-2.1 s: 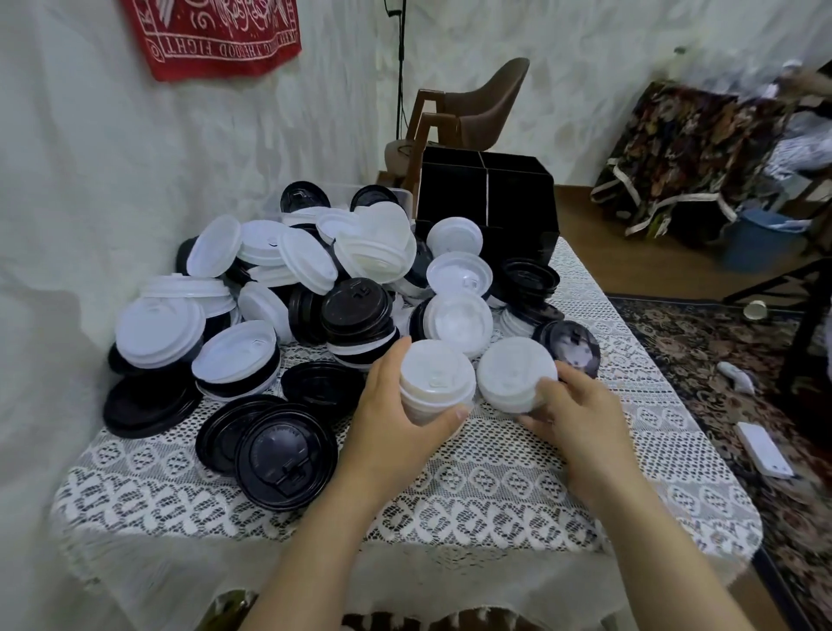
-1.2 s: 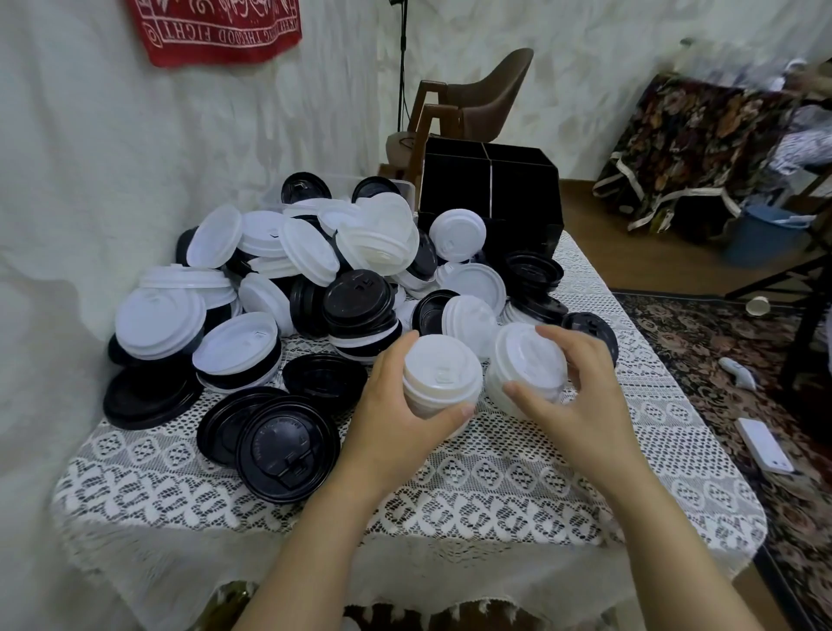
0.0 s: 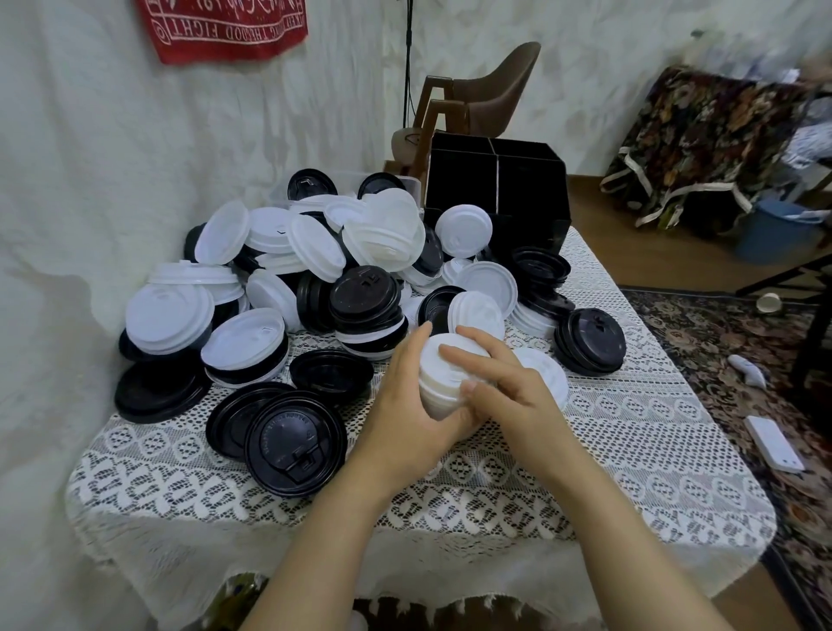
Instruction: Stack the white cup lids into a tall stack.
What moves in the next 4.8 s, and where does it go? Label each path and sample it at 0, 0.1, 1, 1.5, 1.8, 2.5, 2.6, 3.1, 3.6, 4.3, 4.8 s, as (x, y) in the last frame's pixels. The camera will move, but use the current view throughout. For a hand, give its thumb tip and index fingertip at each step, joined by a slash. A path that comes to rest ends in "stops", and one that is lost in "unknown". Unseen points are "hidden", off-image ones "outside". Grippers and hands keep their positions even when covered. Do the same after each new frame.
main stack of white lids: (447, 397) (447, 396) (454, 379) (455, 380) (456, 380) (447, 400) (447, 398) (457, 380) (456, 380) (446, 399) (446, 398)
small bunch of white lids: (543, 376) (543, 376) (529, 388) (534, 394) (549, 370) (457, 364) (460, 362) hidden hidden hidden hidden
small bunch of white lids: hidden hidden hidden hidden hidden (552, 392) (552, 392) (552, 392) (534, 392) (460, 359) (458, 358)
left hand: (496, 401)/(430, 319) (496, 395)/(434, 320) (481, 399)/(439, 329) (481, 400)/(437, 329) (487, 402)/(439, 327) (481, 421)/(445, 325) (490, 416)/(446, 323) (484, 393)/(442, 321) (479, 391)/(440, 323) (489, 405)/(438, 328) (479, 403)/(434, 318)
right hand: (464, 384)/(434, 355) (473, 374)/(435, 352) (507, 413)/(531, 338) (510, 428)/(530, 349) (512, 392)/(559, 324) (431, 380)/(448, 335) (461, 364)/(447, 335) (546, 356)/(538, 315) (503, 412)/(531, 338) (441, 389)/(440, 328) (441, 389)/(440, 334)

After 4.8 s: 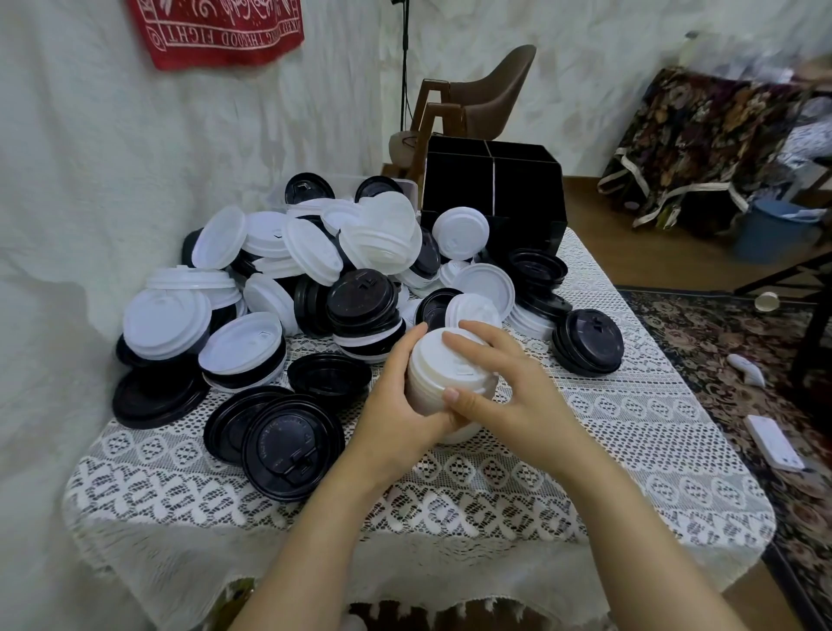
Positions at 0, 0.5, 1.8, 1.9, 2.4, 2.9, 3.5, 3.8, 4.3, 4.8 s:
white cup lid: (241, 342) (241, 342) (247, 332) (250, 331) (298, 299) (419, 349) (439, 342) (459, 348) (427, 328) (455, 364)
left hand: (476, 405)/(431, 321) (471, 394)/(439, 328) (260, 367)/(271, 371) (264, 357)/(271, 364) (284, 282)/(300, 267) (473, 390)/(427, 301) (466, 384)/(431, 291) (458, 378)/(458, 338) (453, 355)/(426, 308) (459, 393)/(461, 327)
right hand: (438, 392)/(437, 336) (443, 370)/(431, 337) (450, 375)/(439, 337) (449, 376)/(439, 339) (451, 375)/(438, 340) (444, 374)/(430, 342) (443, 375)/(424, 345) (442, 381)/(428, 340) (444, 390)/(456, 332) (458, 418)/(471, 329)

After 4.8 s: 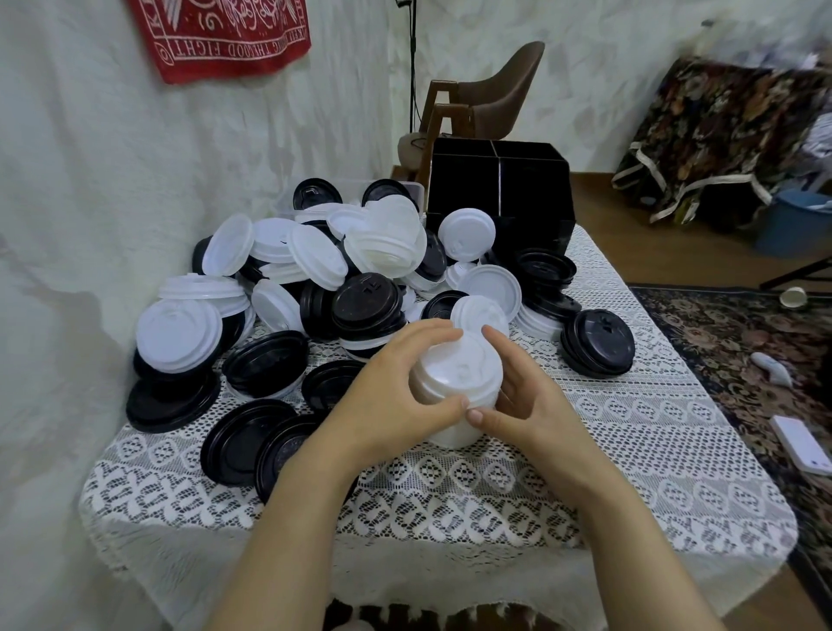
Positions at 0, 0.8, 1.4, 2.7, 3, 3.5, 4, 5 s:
white cup lid: (317, 256) (317, 256) (320, 253) (453, 358) (458, 361) (460, 364) (460, 368) hidden
small bunch of white lids: (178, 334) (178, 334) (178, 334) (178, 334) (178, 334) (178, 334) (178, 334) (166, 322)
left hand: (463, 396)/(464, 330) (464, 399)/(465, 328) (328, 269)/(296, 211) (457, 392)/(465, 306) (459, 395)/(476, 315) (461, 400)/(462, 320) (461, 401)/(463, 331) (243, 347)/(206, 299)
right hand: (462, 422)/(475, 332) (463, 391)/(457, 342) (466, 391)/(460, 337) (483, 391)/(453, 335) (483, 378)/(467, 323) (491, 389)/(467, 332) (489, 383)/(460, 337) (462, 384)/(443, 338)

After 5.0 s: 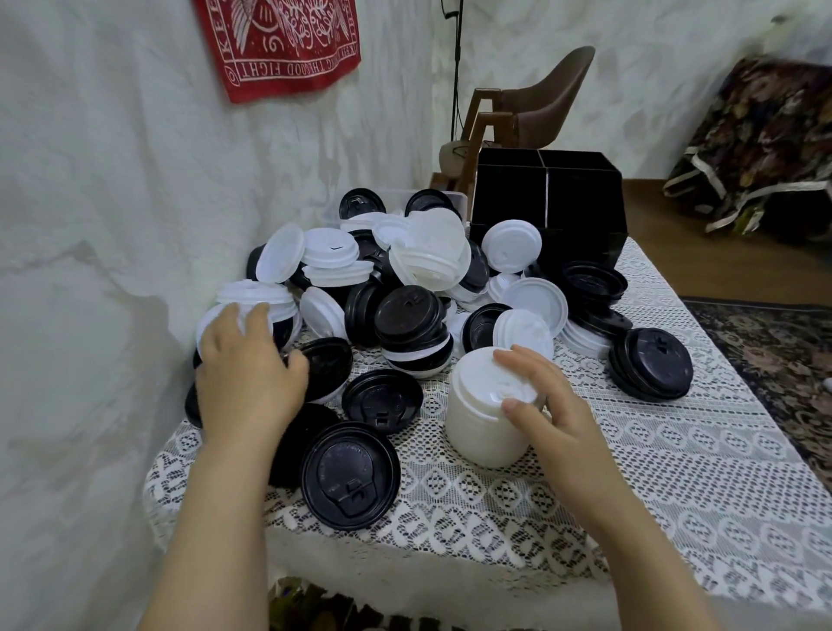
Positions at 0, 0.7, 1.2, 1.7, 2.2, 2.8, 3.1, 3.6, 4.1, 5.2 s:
main stack of white lids: (491, 409) (491, 409) (491, 409) (491, 409) (491, 409) (496, 424) (495, 425) (493, 423) (476, 405) (478, 402)
small bunch of white lids: (224, 325) (241, 325) (467, 337) (506, 354) (492, 354) (500, 376) (499, 377) (496, 380) hidden hidden
small bunch of white lids: (523, 333) (523, 333) (523, 333) (523, 333) (523, 333) (523, 333) (523, 333) (523, 333) (523, 333) (576, 402)
left hand: (291, 352)/(259, 304) (270, 340)/(210, 319) (474, 389)/(483, 282) (461, 373)/(518, 322) (514, 378)/(490, 324) (515, 418)/(499, 336) (514, 415)/(491, 339) (501, 416)/(485, 342) (477, 410)/(467, 340) (486, 407)/(473, 342)
right hand: (507, 402)/(488, 353) (506, 401)/(486, 354) (501, 399)/(490, 346) (501, 400)/(520, 329) (494, 406)/(515, 349) (516, 401)/(512, 341) (500, 407)/(501, 359) (503, 409)/(499, 363) (512, 375)/(511, 331) (575, 440)/(540, 377)

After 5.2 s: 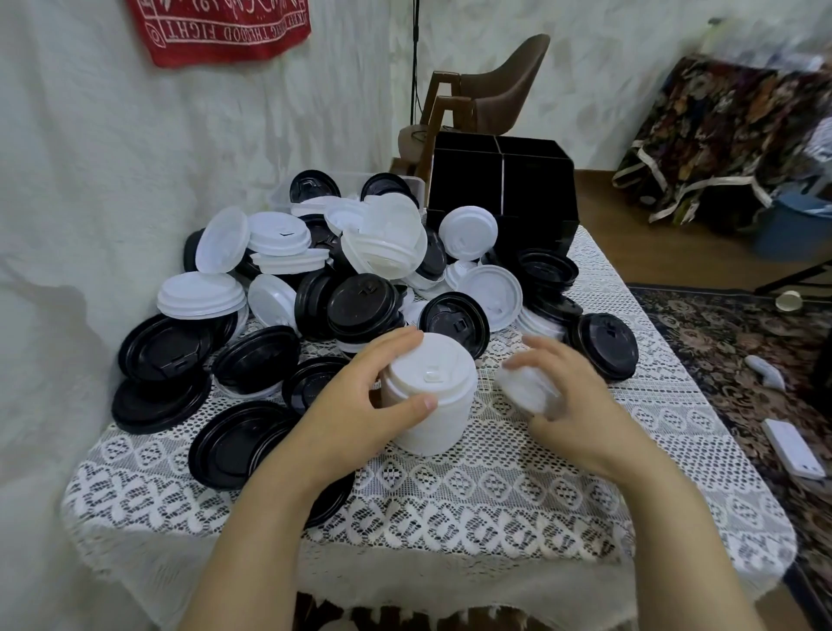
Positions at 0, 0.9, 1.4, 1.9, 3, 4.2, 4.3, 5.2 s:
main stack of white lids: (430, 394) (432, 394) (432, 394) (429, 423) (430, 393) (423, 413) (423, 411) (407, 399)
small bunch of white lids: (529, 388) (511, 379) (523, 351) (435, 363) hidden hidden hidden hidden
white cup lid: hidden hidden (498, 395) (498, 395) (507, 374) (430, 359) (431, 358) hidden
white cup lid: (263, 392) (263, 392) (263, 392) (263, 392) (263, 392) (263, 392) (263, 392) (264, 331)
left hand: (441, 397)/(428, 332) (439, 396)/(428, 332) (433, 399)/(428, 334) (454, 416)/(410, 312) (445, 390)/(424, 324) (453, 401)/(409, 307) (442, 408)/(416, 315) (270, 336)/(283, 312)
right hand: (529, 425)/(494, 364) (480, 399)/(534, 329) (497, 374)/(526, 317) (439, 400)/(431, 331) (473, 381)/(534, 335) (415, 395)/(419, 326) (408, 394)/(418, 329) (419, 397)/(415, 330)

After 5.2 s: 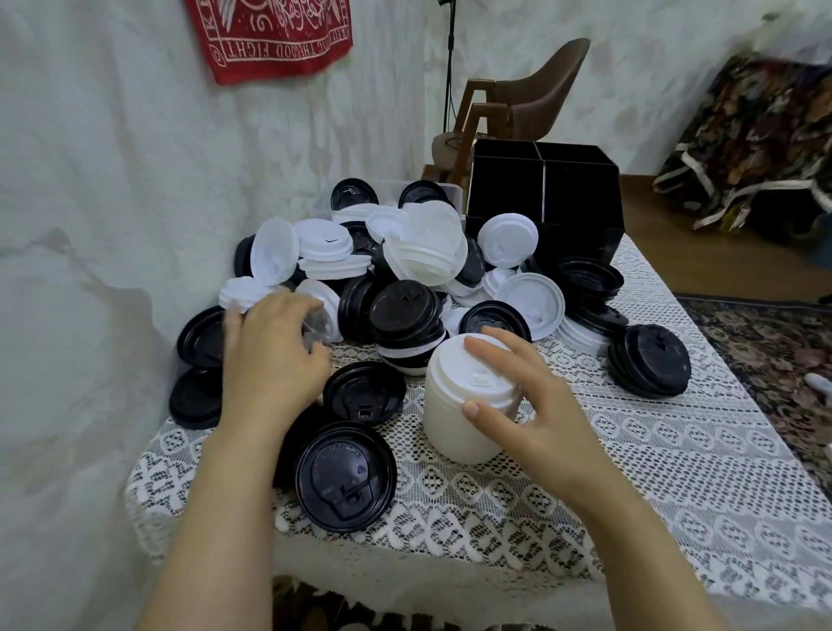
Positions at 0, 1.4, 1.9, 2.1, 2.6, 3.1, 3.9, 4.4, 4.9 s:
main stack of white lids: (471, 399) (471, 399) (471, 399) (471, 399) (471, 399) (491, 414) (489, 390) (476, 387) (480, 391)
white cup lid: (312, 334) (350, 335) (373, 313) (461, 344) (484, 368) (484, 368) hidden hidden hidden
small bunch of black lids: (316, 351) (283, 353) stops
white cup lid: (530, 304) (530, 304) (530, 304) (530, 304) (530, 304) (530, 304) (530, 304) (536, 302) (585, 331)
left hand: (316, 339)/(328, 316) (368, 372)/(338, 295) (417, 342)/(371, 268) (500, 383)/(459, 306) (513, 408)/(486, 322) (505, 400)/(487, 321) (502, 400)/(489, 326) stops
right hand: (464, 405)/(459, 337) (466, 406)/(461, 340) (462, 411)/(464, 339) (452, 413)/(470, 331) (468, 423)/(491, 323) (500, 383)/(485, 332) (539, 369)/(534, 318) (543, 353)/(542, 353) (602, 356)/(590, 353)

